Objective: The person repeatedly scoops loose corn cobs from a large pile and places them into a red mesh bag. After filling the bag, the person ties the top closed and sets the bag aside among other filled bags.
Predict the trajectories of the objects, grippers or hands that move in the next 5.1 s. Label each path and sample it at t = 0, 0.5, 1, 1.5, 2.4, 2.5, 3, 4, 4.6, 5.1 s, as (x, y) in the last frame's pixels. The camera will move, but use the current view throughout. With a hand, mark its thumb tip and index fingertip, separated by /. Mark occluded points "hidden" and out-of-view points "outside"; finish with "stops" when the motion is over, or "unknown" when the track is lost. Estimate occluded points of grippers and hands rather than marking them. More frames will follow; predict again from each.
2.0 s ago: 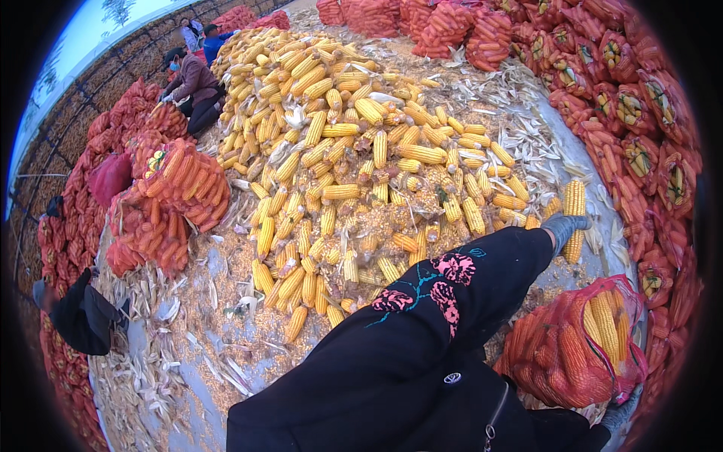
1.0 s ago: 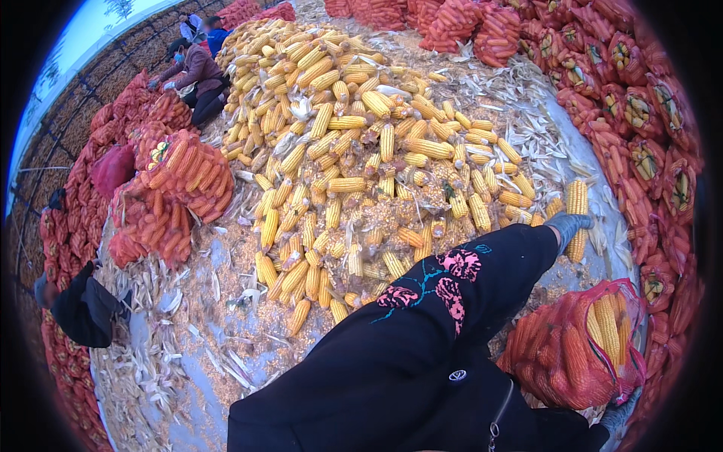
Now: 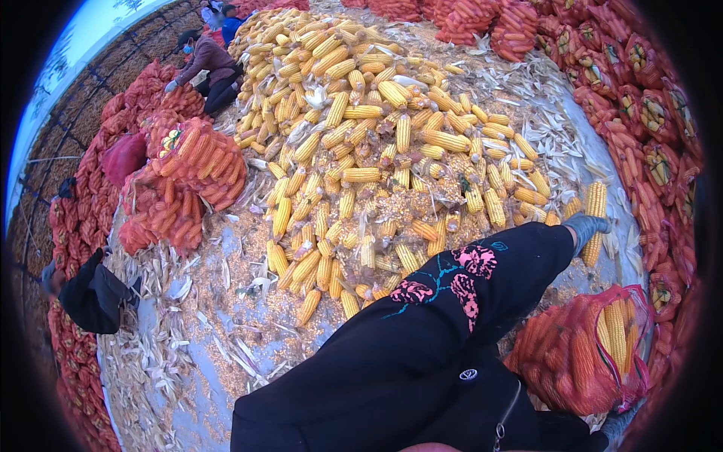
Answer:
red mesh bag of corn: (581, 351) (585, 353) (587, 351) (593, 355) (590, 373) (591, 372) (610, 358) (602, 390) (604, 383) (588, 373)
handful of yellow corn cobs: (593, 221) (596, 222) (584, 201) (628, 242) (612, 371) (612, 366) hidden hidden hidden hidden
left hand: (608, 227)/(600, 222) (609, 229)/(602, 223) (597, 203)/(594, 206) (622, 238)/(632, 248) (601, 367)/(615, 367) (595, 361)/(611, 353) (589, 411)/(593, 409) (398, 187)/(382, 172) (399, 247)/(422, 237) (390, 256)/(410, 244)
right hand: (626, 402)/(644, 397) (628, 402)/(644, 395) (630, 410)/(633, 405) (638, 402)/(640, 394) (643, 419)/(645, 413) (640, 413)/(645, 412) unknown

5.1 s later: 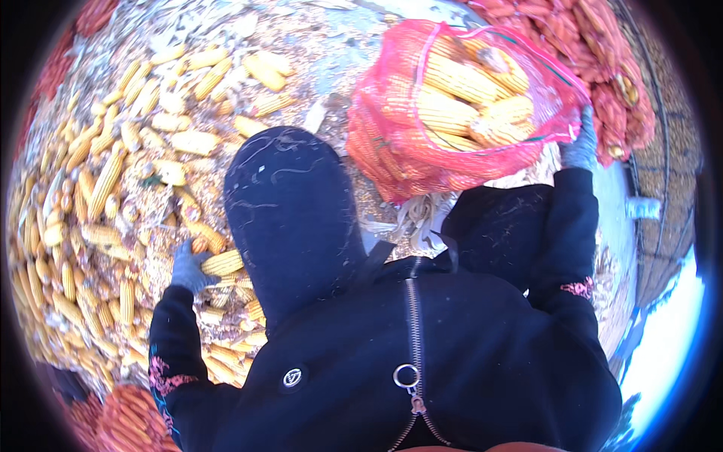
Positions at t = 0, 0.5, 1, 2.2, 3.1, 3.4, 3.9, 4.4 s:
red mesh bag of corn: (458, 107) (461, 116) (491, 126) (471, 104) (472, 111) (472, 118) (466, 125) (472, 109)
handful of yellow corn cobs: (221, 263) (230, 46) (524, 93) hidden hidden hidden hidden hidden
handful of yellow corn cobs: hidden hidden hidden hidden hidden (136, 172) (157, 160) (326, 22)
left hand: (214, 283)/(206, 254) (236, 130)/(234, 22) (518, 103)/(530, 65) (191, 186)/(183, 159) (206, 194)/(186, 173) (143, 163)/(140, 163) (145, 150)/(150, 154) (208, 125)/(245, 20)
right hand: (587, 111)/(573, 102) (585, 114)/(580, 106) (589, 108)/(581, 84) (598, 120)/(591, 104) (585, 121)/(575, 111) (581, 119)/(572, 111) (588, 126)/(575, 112) (594, 127)/(579, 95)

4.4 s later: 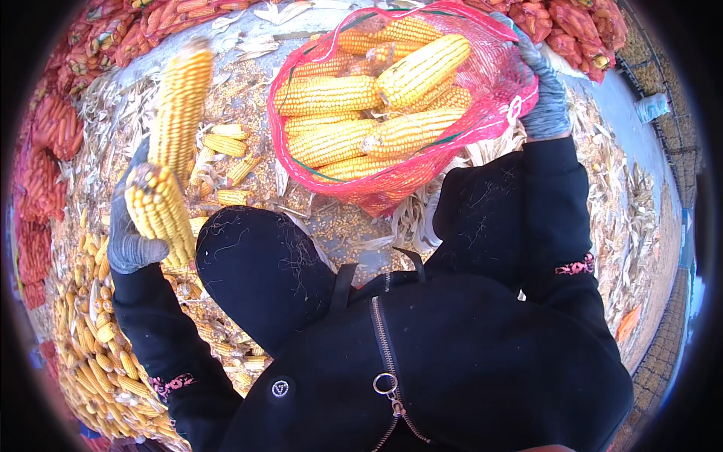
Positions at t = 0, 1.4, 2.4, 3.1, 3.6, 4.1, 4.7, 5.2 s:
red mesh bag of corn: (390, 104) (399, 115) (368, 113) (392, 109) (374, 105) (378, 100) (422, 90) (443, 68)
handful of yellow corn cobs: (169, 158) (418, 76) (434, 66) (434, 66) (434, 66) hidden hidden hidden
handful of yellow corn cobs: (133, 290) (133, 290) (133, 290) (133, 290) (133, 290) (133, 290) (138, 276) (153, 279)
left hand: (156, 250)/(152, 152) (380, 122)/(382, 64) (250, 96)/(245, 96) (236, 37)/(236, 32) (228, 32)/(229, 34) (273, 83)/(253, 56) (146, 285)/(137, 286) (166, 278)/(165, 284)
right hand: (530, 49)/(500, 23) (514, 42)/(496, 19) (495, 63)/(480, 46) (532, 51)/(525, 45) (506, 39)/(501, 34) (507, 54)/(510, 29) (540, 60)/(526, 62) (546, 56)/(537, 53)

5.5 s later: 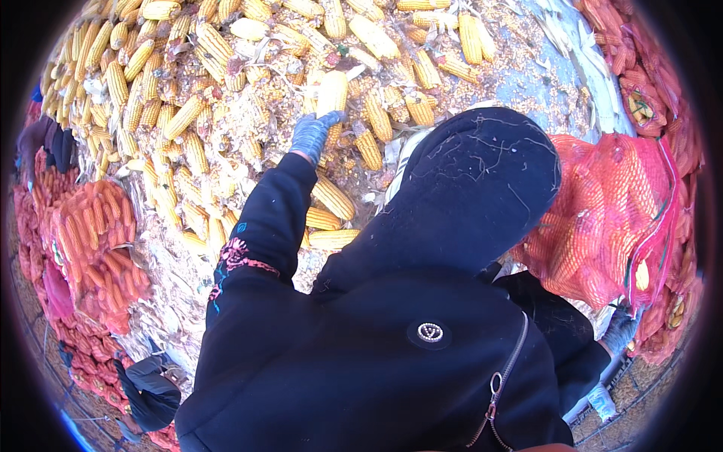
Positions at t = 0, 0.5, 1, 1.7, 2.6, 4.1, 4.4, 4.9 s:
red mesh bag of corn: (599, 220) (589, 215) (600, 223) (601, 236) (611, 241) (597, 243) (610, 255) (588, 209)
handful of yellow corn cobs: (331, 99) (340, 92) (343, 76) (641, 316) (634, 300) (625, 286) (632, 269) (632, 269)
left hand: (342, 115)/(334, 112) (346, 100)/(342, 104) (317, 107)/(332, 83) (619, 254)/(646, 244) (592, 286)/(614, 295) (612, 273)/(600, 248) (678, 278)/(679, 250) (306, 50)/(311, 35)
right hand: (640, 306)/(636, 294) (641, 312)/(637, 297) (641, 311)/(646, 297) (652, 298)/(655, 292) (647, 302)/(650, 300) (645, 310)/(647, 311) (635, 326)/(643, 318) (635, 321)/(643, 311)

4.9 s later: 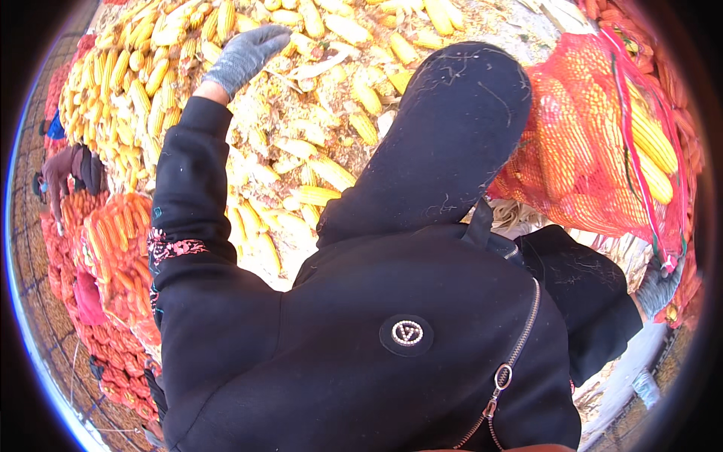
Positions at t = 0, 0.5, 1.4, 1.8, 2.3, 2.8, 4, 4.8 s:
red mesh bag of corn: (593, 147) (606, 157) (591, 144) (602, 146) (610, 163) (591, 159) (604, 164) (609, 168)
handful of yellow corn cobs: (299, 148) (305, 149) (314, 98) (330, 32) (644, 186) (654, 189) (616, 173) (600, 168)
left hand: (282, 44)/(286, 34) (299, 149)/(311, 140) (328, 156)/(328, 154) (294, 69)/(275, 27) (616, 195)/(647, 176) (606, 189)/(646, 194) (589, 187)/(620, 157) (591, 157)/(620, 169)
right hand: (672, 261)/(678, 250) (676, 261)/(678, 245) (668, 246)/(672, 231) (675, 243)/(681, 220) (676, 243)/(683, 229) (675, 240)/(680, 225) (645, 223)/(653, 212) (589, 214)/(612, 182)

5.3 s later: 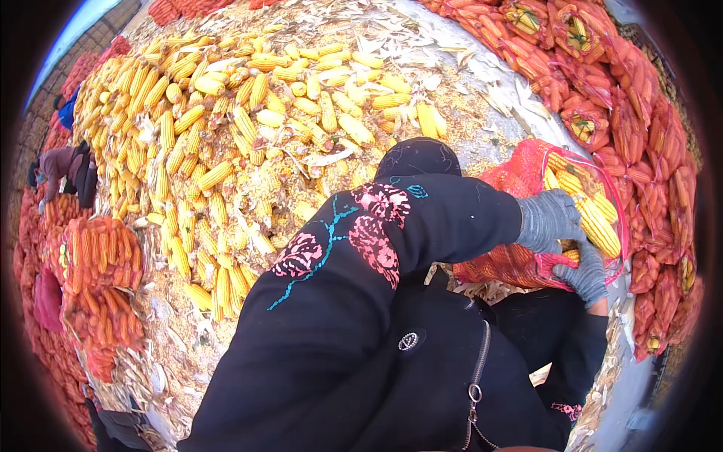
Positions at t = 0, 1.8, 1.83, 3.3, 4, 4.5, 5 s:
yellow corn cob: hidden hidden hidden (360, 124) (631, 229) (615, 224) (585, 218)
yellow corn cob: hidden (335, 298) (334, 297) (361, 217) (549, 257) (472, 130) (501, 157)
left hand: (555, 250)/(568, 243) (322, 326)/(330, 301) (323, 326)/(330, 299) (380, 264)/(374, 194) (531, 288)/(563, 221) (483, 99)/(485, 106) (517, 154)/(514, 149)
right hand: (553, 269)/(572, 234) (626, 294)/(628, 284) (625, 295)/(627, 286) (633, 306)/(639, 287) (631, 244)/(630, 197) (603, 227)/(624, 197) (566, 255)/(576, 217)

